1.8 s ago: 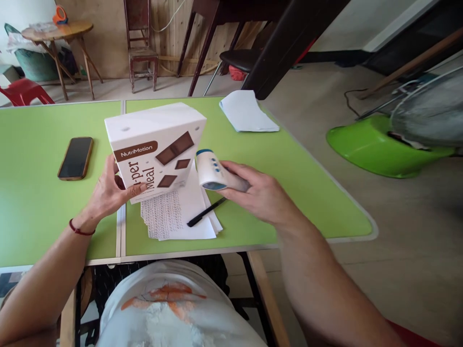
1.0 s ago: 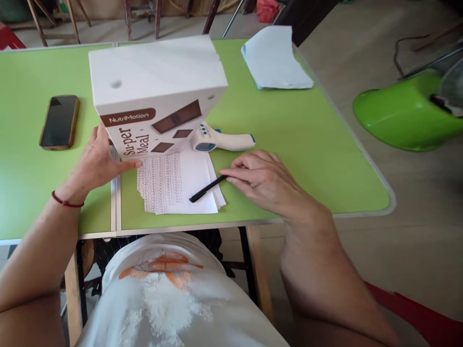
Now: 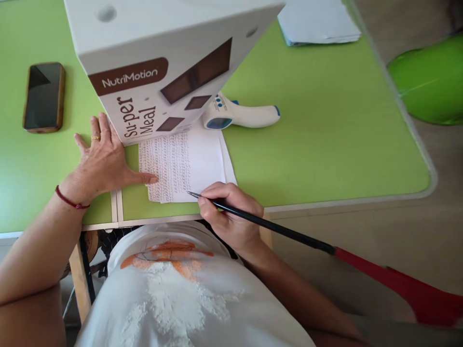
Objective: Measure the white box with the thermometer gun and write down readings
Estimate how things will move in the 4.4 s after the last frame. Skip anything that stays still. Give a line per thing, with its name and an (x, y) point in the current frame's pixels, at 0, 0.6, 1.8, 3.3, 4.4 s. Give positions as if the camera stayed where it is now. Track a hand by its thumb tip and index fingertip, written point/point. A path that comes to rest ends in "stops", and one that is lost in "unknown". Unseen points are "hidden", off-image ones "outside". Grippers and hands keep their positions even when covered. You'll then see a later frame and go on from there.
black pen: (264, 223) (247, 229) (245, 228) (251, 228) (259, 231)
right hand: (200, 198)/(203, 207) (189, 200)/(191, 211) (189, 201)/(192, 212) (192, 199)/(197, 210) (200, 200)/(200, 206)

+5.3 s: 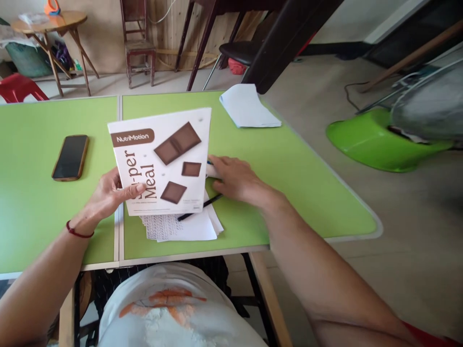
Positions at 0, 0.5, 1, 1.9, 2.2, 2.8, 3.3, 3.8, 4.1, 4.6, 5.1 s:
white NutriMotion box: (161, 162) (170, 179) (174, 183) (172, 184) (172, 184) (172, 184) (172, 184) (172, 183) (164, 170) (152, 147) (164, 154)
white and blue thermometer gun: (212, 168) (252, 214) (211, 217) (205, 211) (205, 211) (205, 211) (206, 211) (209, 210) (255, 184) (204, 168) (215, 175)
black pen: (205, 203) (205, 203) (205, 203) (205, 203) (205, 203) (205, 203) (205, 203) (205, 203) (205, 203) (205, 203) (204, 213)
left hand: (150, 185)/(144, 176) (154, 207)/(149, 176) (160, 217)/(154, 198) (157, 215)/(152, 185) (157, 215)/(153, 185) (157, 215)/(154, 186) (156, 215)/(154, 185) (157, 219)/(154, 185) (151, 201)/(144, 172) (143, 182)/(129, 155) (152, 203)/(140, 172)
right hand: (217, 181)/(207, 164) (230, 240)/(215, 209) (191, 240)/(194, 254) (176, 230)/(180, 238) (174, 230)/(182, 239) (175, 231)/(182, 230) (176, 231)/(180, 229) (179, 231)/(186, 225) (218, 216)/(217, 211) (209, 174)/(202, 162) (221, 205)/(214, 207)

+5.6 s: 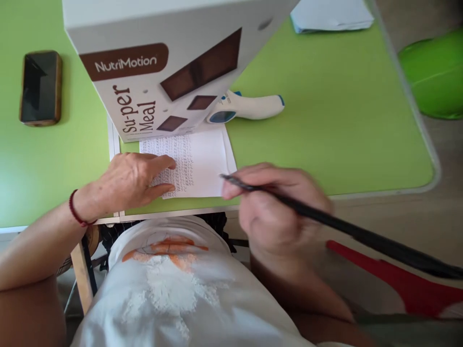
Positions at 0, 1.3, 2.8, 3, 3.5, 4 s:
black pen: hidden (242, 225) (251, 225) (258, 223) (254, 225) (260, 226)
right hand: (242, 188)/(236, 183) (190, 200)/(196, 211) (193, 199)/(199, 211) (196, 198)/(203, 210) stops

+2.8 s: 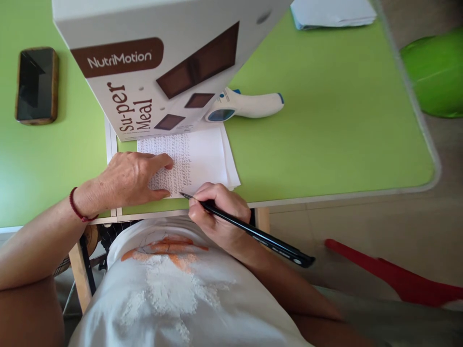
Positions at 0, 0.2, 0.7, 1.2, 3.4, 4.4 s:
white NutriMotion box: (163, 63) (163, 63) (163, 63) (163, 63) (157, 95) (170, 126)
white and blue thermometer gun: (242, 104) (242, 104) (242, 104) (242, 104) hidden (232, 174)
black pen: (247, 227) (253, 226) (250, 227) (255, 228) (240, 116) (240, 116)
left hand: (162, 189)/(166, 165) (161, 189)/(166, 165) (161, 189)/(166, 165) (161, 190)/(166, 166) (139, 133)/(116, 97) (150, 179)/(149, 149)

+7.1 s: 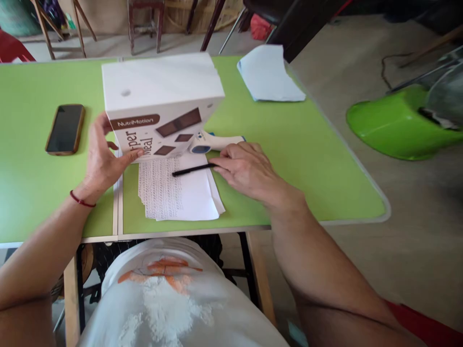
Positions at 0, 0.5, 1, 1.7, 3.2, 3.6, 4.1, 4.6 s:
white NutriMotion box: (161, 106) (167, 123) stops
black pen: (195, 169) (279, 229) (225, 249) (217, 248) (217, 245) (218, 244) (215, 243) (214, 241)
left hand: (144, 153)/(117, 122) (171, 220)/(180, 203) stops
right hand: (215, 168)/(209, 169) (243, 204)/(238, 210) (183, 226)/(184, 236) (180, 225)/(182, 235) (183, 225)/(185, 234) stops

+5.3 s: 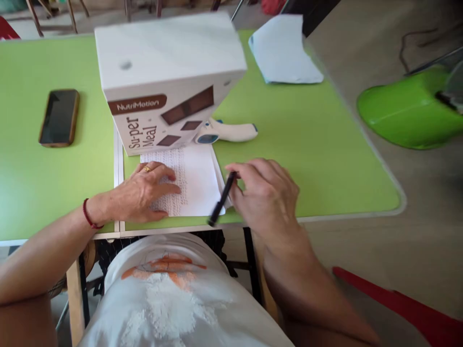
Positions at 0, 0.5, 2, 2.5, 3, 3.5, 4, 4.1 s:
white NutriMotion box: (168, 82) hidden (172, 160) stops
white and blue thermometer gun: (224, 131) (211, 131) (235, 213) (216, 208) (212, 207) (214, 206) (217, 208) (218, 209)
black pen: (223, 198) (242, 154) stops
right hand: (231, 174)/(220, 172) (223, 139)/(215, 118) (199, 248)/(189, 240) (186, 236)/(185, 239) (179, 237)/(180, 229) (180, 236)/(178, 227) (184, 236)/(182, 232) (184, 237)/(182, 234)

